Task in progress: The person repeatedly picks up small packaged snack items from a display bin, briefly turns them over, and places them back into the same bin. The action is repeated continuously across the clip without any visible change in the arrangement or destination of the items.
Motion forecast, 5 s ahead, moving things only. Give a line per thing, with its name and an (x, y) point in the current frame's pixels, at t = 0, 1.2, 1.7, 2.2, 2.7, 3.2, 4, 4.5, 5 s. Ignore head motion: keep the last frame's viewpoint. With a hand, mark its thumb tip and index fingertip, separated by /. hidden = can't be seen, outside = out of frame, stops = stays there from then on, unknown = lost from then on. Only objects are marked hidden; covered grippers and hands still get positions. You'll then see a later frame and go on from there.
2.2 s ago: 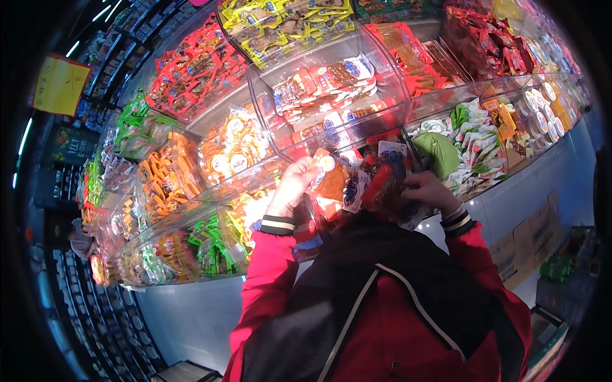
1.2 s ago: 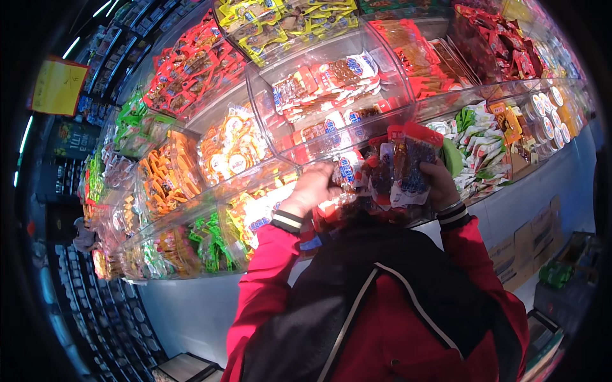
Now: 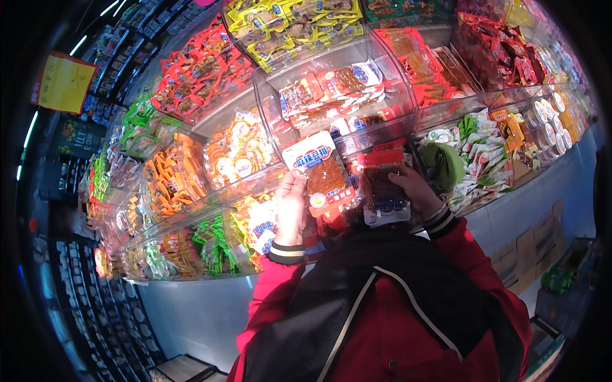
stack of red-and-white tofu snack packets: (384, 187) (365, 191) (354, 190) (342, 94) (366, 122) (365, 132) (370, 118) stops
left hand: (303, 175)/(308, 172) (353, 178)/(349, 159) (332, 172)/(327, 157) (329, 87)/(331, 75) (356, 119)/(359, 118) (348, 149)/(344, 150) (350, 124)/(350, 124) (388, 168)/(377, 160) (394, 168)/(391, 166)
right hand: (390, 174)/(380, 167) (366, 186)/(360, 171) (365, 192)/(360, 163) (358, 88)/(337, 76) (378, 115)/(362, 113) (373, 122)/(366, 118) (377, 101)/(371, 93) (400, 202)/(408, 178) (411, 190)/(416, 172)

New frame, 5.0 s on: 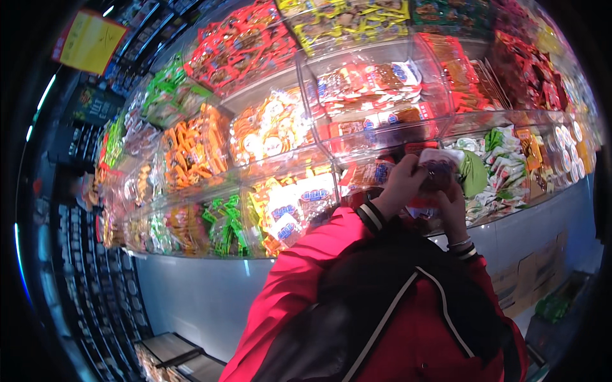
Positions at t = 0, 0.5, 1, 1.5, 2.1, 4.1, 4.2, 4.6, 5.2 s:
bundle of red-and-white tofu snack packets: (432, 181) (409, 190) (408, 188) (394, 172) (380, 174) (393, 186) (392, 186) (369, 175) (370, 179)
red-and-white tofu snack packet: (314, 205) (316, 203) (317, 201) (332, 182) hidden hidden hidden hidden hidden
red-and-white tofu snack packet: hidden hidden hidden hidden (283, 241) (297, 233) (298, 230) (273, 235) (325, 191)
left hand: (425, 168)/(421, 166) (322, 161)/(323, 164) (304, 181)/(301, 179) (318, 153)/(319, 146) (368, 148)/(365, 135) (290, 230)/(286, 228) (292, 228)/(290, 228) (260, 235)/(262, 231) (304, 178)/(308, 165)
right hand: (437, 192)/(443, 175) (416, 188)/(406, 179) (416, 186)/(405, 177) (402, 167)/(394, 158) (395, 172)/(385, 162) (403, 173)/(389, 173) (404, 175)/(389, 176) (383, 164)/(368, 164) (373, 165)/(364, 163)

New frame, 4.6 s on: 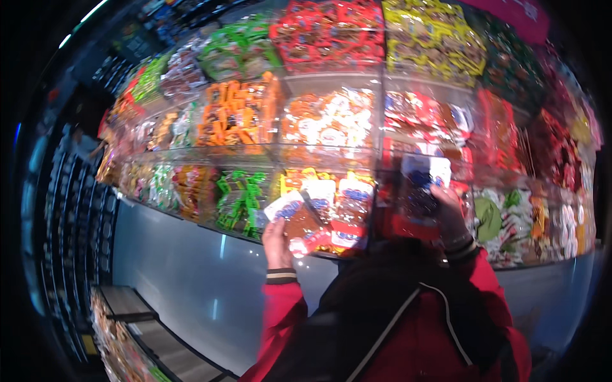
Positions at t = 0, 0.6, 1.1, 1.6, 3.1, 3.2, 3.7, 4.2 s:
bundle of red-and-white tofu snack packets: (421, 194) (414, 198) (406, 202) (408, 214) (432, 199) (430, 202) (428, 206) (419, 210)
red-and-white tofu snack packet: (297, 223) (379, 194) hidden hidden hidden hidden hidden hidden
red-and-white tofu snack packet: hidden hidden (318, 202) (318, 202) (318, 202) (315, 203) (316, 204) (327, 192)
left hand: (282, 218)/(285, 214) (363, 176)/(369, 166) (394, 185)/(386, 159) (398, 171)/(405, 166) (340, 213)/(327, 201) (326, 215)/(301, 200) (315, 207)/(301, 201) (318, 188)/(317, 175)
right hand: (434, 188)/(419, 184) (421, 186)/(413, 182) (418, 193)/(411, 183) (418, 201)/(413, 184) (444, 193)/(432, 185) (440, 196)/(431, 186) (440, 199)/(432, 189) (429, 200)/(422, 190)

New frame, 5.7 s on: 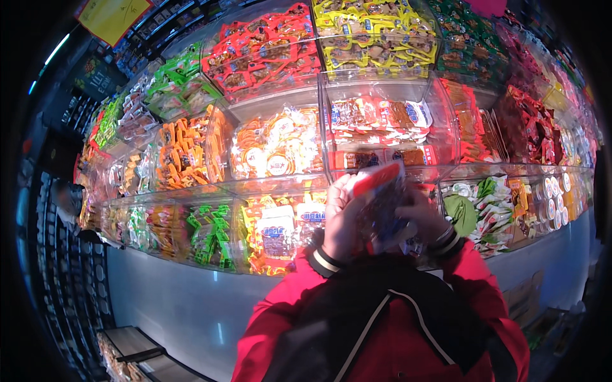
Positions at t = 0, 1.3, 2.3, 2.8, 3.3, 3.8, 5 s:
bundle of red-and-white tofu snack packets: (381, 208) (363, 155) (357, 159) (357, 159) (357, 159) (357, 159) hidden
small bunch of red-and-white tofu snack packets: (275, 239) (275, 239) (282, 233) (294, 219) (334, 217) (348, 218) (390, 160)
left hand: (363, 200)/(356, 179) (311, 237)/(313, 231) (281, 235)/(273, 227) (279, 218)/(277, 199) (315, 214)/(316, 194) (339, 218)/(332, 196) (356, 172)/(355, 167)
right hand: (398, 212)/(387, 184) (361, 166)/(346, 143) (364, 231)/(357, 219) (334, 226)/(325, 219) (361, 211)/(356, 206) (356, 225)/(357, 207) (414, 163)/(405, 152)

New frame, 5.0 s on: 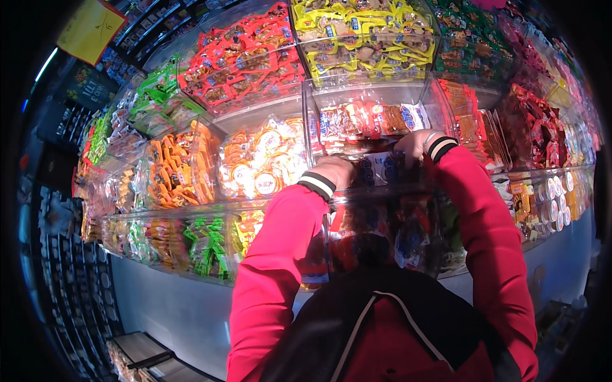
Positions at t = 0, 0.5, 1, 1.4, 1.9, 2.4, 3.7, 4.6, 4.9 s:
stack of red-and-white tofu snack packets: hidden hidden hidden (305, 251) (302, 244) (297, 250) (338, 265) (345, 268) (355, 259)
left hand: (347, 183)/(347, 176) (355, 176)/(353, 162) (354, 169)/(358, 163) (256, 202)/(254, 193) (312, 251)/(292, 240) (303, 248)/(296, 247) (268, 241)/(262, 239) (347, 247)/(342, 226) (316, 240)/(318, 233)
right hand: (409, 169)/(399, 157) (404, 168)/(400, 158) (394, 169)/(382, 151) (409, 173)/(394, 154) (357, 272)/(349, 262) (363, 270)/(357, 260) (369, 223)/(349, 228) (371, 223)/(350, 225) (374, 226)/(363, 222)

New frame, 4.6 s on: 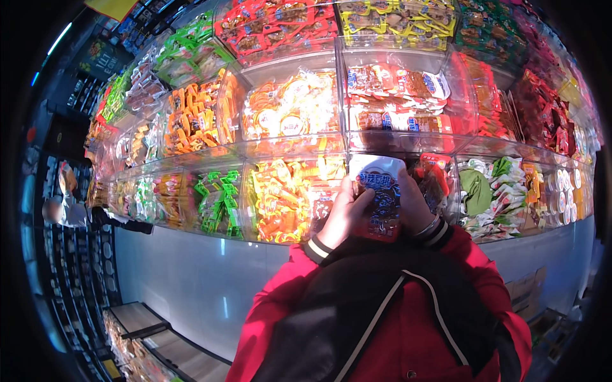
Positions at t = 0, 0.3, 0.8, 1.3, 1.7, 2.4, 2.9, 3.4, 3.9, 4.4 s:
stack of red-and-white tofu snack packets: (377, 196) (386, 191) (392, 187) (398, 184) (397, 180) (428, 157) (417, 200) (415, 204) (394, 200) (427, 162)
red-and-white tofu snack packet: (323, 208) (323, 208) (328, 212) (317, 195) (371, 160) hidden hidden hidden hidden hidden
left hand: (371, 191)/(368, 171) (339, 185)/(341, 179) (326, 211)/(313, 203) (289, 188)/(289, 184) (343, 186)/(345, 178) (365, 189)/(378, 195) (359, 158)/(364, 135) (367, 155)/(371, 156) (376, 202)/(379, 183) (397, 166)/(396, 144)
right hand: (397, 169)/(376, 171) (399, 173)/(388, 170) (405, 169)/(395, 165) (409, 168)/(399, 161) (401, 161)/(388, 156) (404, 155)/(404, 134) (389, 188)/(384, 155) (388, 181)/(383, 162) (393, 196)/(397, 162) (429, 168)/(427, 140)

